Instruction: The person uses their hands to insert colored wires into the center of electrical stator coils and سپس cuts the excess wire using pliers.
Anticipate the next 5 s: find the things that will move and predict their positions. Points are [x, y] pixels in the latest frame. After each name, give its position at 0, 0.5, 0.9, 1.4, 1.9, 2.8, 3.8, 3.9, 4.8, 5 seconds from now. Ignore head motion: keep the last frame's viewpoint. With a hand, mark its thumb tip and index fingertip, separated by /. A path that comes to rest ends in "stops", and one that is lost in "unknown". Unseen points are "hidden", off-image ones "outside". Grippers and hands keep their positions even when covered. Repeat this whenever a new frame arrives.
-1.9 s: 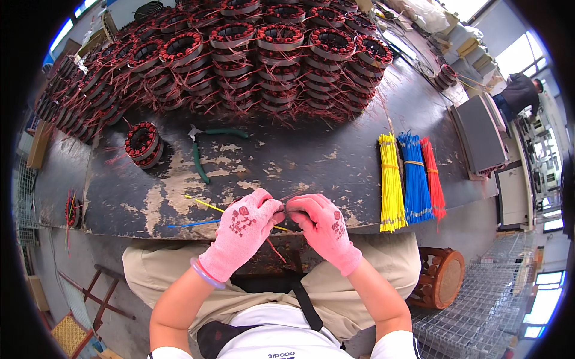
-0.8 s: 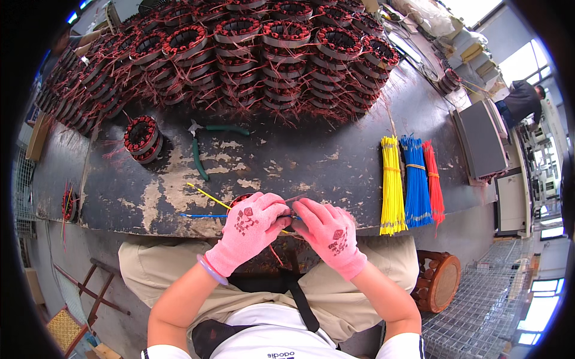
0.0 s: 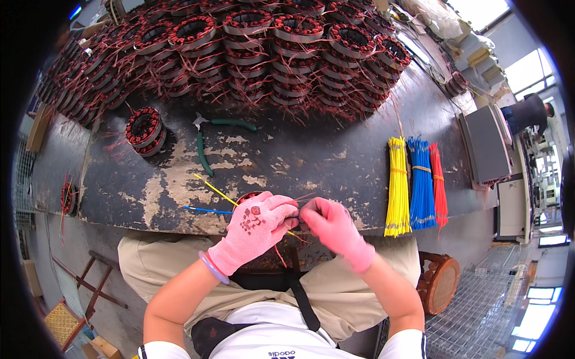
blue lead wire: [229, 213] [229, 213] [229, 214] [230, 213] [231, 213] [223, 214] [222, 215] [223, 214] [244, 218] [249, 217]
left hand: [293, 221]/[293, 212] [292, 224]/[292, 214] [293, 225]/[293, 215] [294, 227]/[294, 217] [295, 227]/[294, 217] [286, 224]/[286, 215] [287, 227]/[284, 218] [288, 226]/[285, 218] [261, 205]/[270, 189] [263, 205]/[272, 189]
right hand: [301, 219]/[301, 215] [298, 224]/[297, 228] [300, 224]/[305, 215] [301, 227]/[305, 216] [304, 228]/[309, 221] [297, 224]/[300, 212] [303, 234]/[295, 220] [304, 234]/[294, 218] [442, 223]/[437, 233] [436, 232]/[429, 240]

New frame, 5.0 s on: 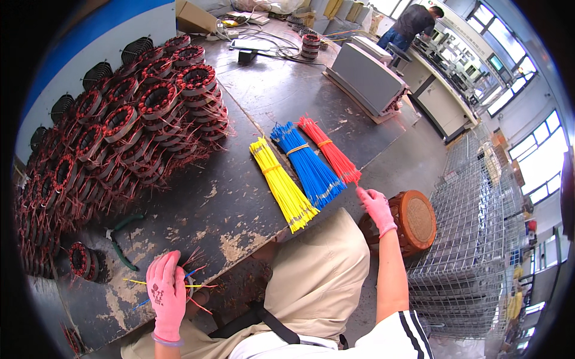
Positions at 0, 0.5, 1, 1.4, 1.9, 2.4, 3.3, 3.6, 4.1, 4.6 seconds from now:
red-wound stator coil with yellow lead: [176, 286] [159, 286] [169, 281] [166, 282] [169, 282] [169, 282] [173, 284] stops
blue lead wire: [171, 287] [166, 284] [149, 300] [149, 298] [149, 292] [148, 291] [153, 290] stops
red lead wire: [334, 157] [147, 295] [158, 289] [160, 289] [157, 287] [159, 284] [160, 288] [167, 281] stops
left hand: [178, 271]/[175, 255] [206, 290]/[208, 288] [180, 268]/[172, 253] [173, 262]/[167, 251] [181, 265]/[177, 259] [186, 267]/[180, 261] [196, 273]/[190, 266] [202, 271]/[195, 265] stops
right hand: [358, 187]/[359, 197] [236, 309]/[233, 299] [189, 266]/[193, 258] [189, 262]/[187, 258] [196, 266]/[192, 260] [205, 264]/[201, 258] [198, 261]/[194, 256] [199, 257]/[198, 254] [212, 267]/[200, 258] [217, 270]/[206, 258]

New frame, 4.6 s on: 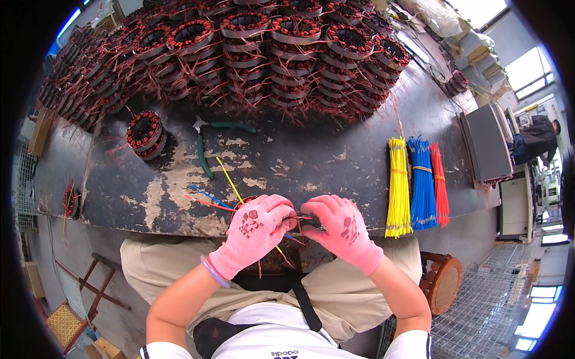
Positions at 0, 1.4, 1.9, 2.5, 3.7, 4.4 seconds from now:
right hand: [305, 229]/[304, 212] [297, 216]/[302, 220] [301, 223]/[301, 213] [299, 227]/[302, 229] [291, 217]/[289, 224] [301, 230]/[302, 216]

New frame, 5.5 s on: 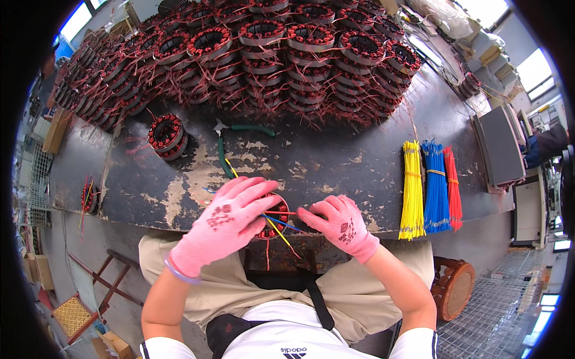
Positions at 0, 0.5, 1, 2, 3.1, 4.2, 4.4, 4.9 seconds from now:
red-wound stator coil with yellow lead: [267, 215] [262, 218] [227, 215] [238, 191] [239, 190] [237, 193] stops
blue lead wire: [274, 220] [272, 220] [232, 214] [240, 191] [244, 188] [242, 185] [234, 181] [235, 181]
red lead wire: [263, 212] [255, 216] [224, 213] [238, 186] [237, 186] [235, 189] [229, 186] [229, 186]
green-handled cutting pliers: [231, 139] [231, 139] [244, 139] [304, 212] [302, 209] [305, 210] [309, 214] [294, 209]
left hand: [261, 223]/[278, 198] [269, 246]/[269, 200] [238, 241]/[229, 196] [240, 219]/[243, 169] [246, 219]/[238, 170] [247, 217]/[233, 165] [254, 212]/[219, 167] [255, 212]/[219, 167]
right hand: [316, 223]/[300, 213] [253, 176]/[270, 143] [244, 159]/[264, 138] [309, 213]/[295, 224] [306, 213]/[296, 222] [308, 211]/[296, 219] [316, 219]/[296, 226] [298, 214]/[285, 223]

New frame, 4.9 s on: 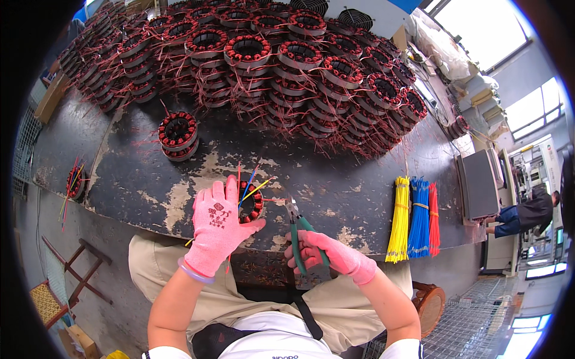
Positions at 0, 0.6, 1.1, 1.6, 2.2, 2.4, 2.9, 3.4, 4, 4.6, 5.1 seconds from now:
red-wound stator coil with yellow lead: [242, 204] [243, 203] [205, 204] [186, 205] [67, 184] [74, 178] [77, 178] [71, 179] stops
blue lead wire: [245, 193] [246, 192] [209, 194] [188, 196] [56, 178] [64, 170] [69, 174] [62, 189] hidden hidden hidden
red lead wire: [238, 197] [239, 197] [201, 198] [182, 196] [53, 186] [61, 176] [67, 179] [60, 199] hidden hidden hidden
green-handled cutting pliers: [300, 227] [308, 225] [272, 180] [241, 148] stops
red-wound stator coil: [178, 132] [178, 132] [178, 132] [178, 132] [178, 132] [178, 132] [178, 132] [178, 132] [173, 131] [297, 230] [293, 238]
yellow lead wire: hidden hidden hidden hidden hidden hidden hidden hidden hidden [391, 221] [377, 253]
left hand: [258, 226]/[229, 177] [260, 225]/[230, 177] [218, 227]/[197, 175] [197, 227]/[175, 179] [76, 194]/[52, 166] [79, 184]/[59, 162] [83, 179]/[67, 164] [169, 151]/[159, 130] [174, 147]/[170, 131] [288, 257]/[303, 241] [312, 271]/[328, 244]
right hand: [304, 232]/[286, 239] [308, 227]/[295, 232] [272, 201]/[288, 167] [264, 258]/[256, 225] [292, 222]/[288, 199] [294, 221]/[291, 197] [296, 222]/[292, 200] [287, 232]/[282, 209] [381, 251]/[383, 266] [387, 255]/[379, 264] [370, 299]/[377, 309]

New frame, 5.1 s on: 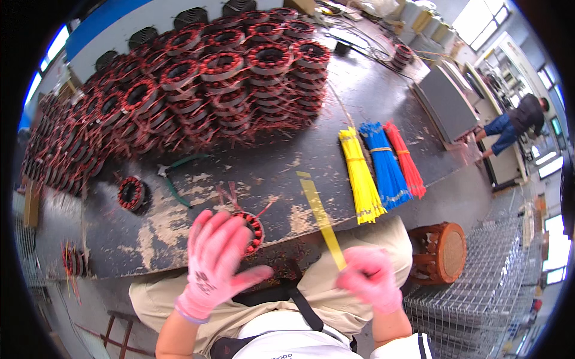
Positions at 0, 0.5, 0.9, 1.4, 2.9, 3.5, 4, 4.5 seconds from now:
red-wound stator coil: [243, 233] [243, 233] [243, 233] [243, 233] [226, 240] stops
yellow lead wire: [323, 223] [216, 240] [208, 239] [210, 243] [213, 246] [218, 242] stops
left hand: [263, 263]/[254, 234] [245, 226]/[248, 213] [238, 229]/[239, 215] [237, 222]/[235, 207] [257, 232]/[254, 224] [262, 234]/[260, 227] stops
right hand: [334, 275]/[350, 283] [275, 227]/[276, 221] [271, 234]/[274, 226] [246, 220]/[247, 221] [270, 224]/[266, 218] [275, 232]/[271, 211] [277, 234]/[274, 227] [273, 228]/[276, 218]

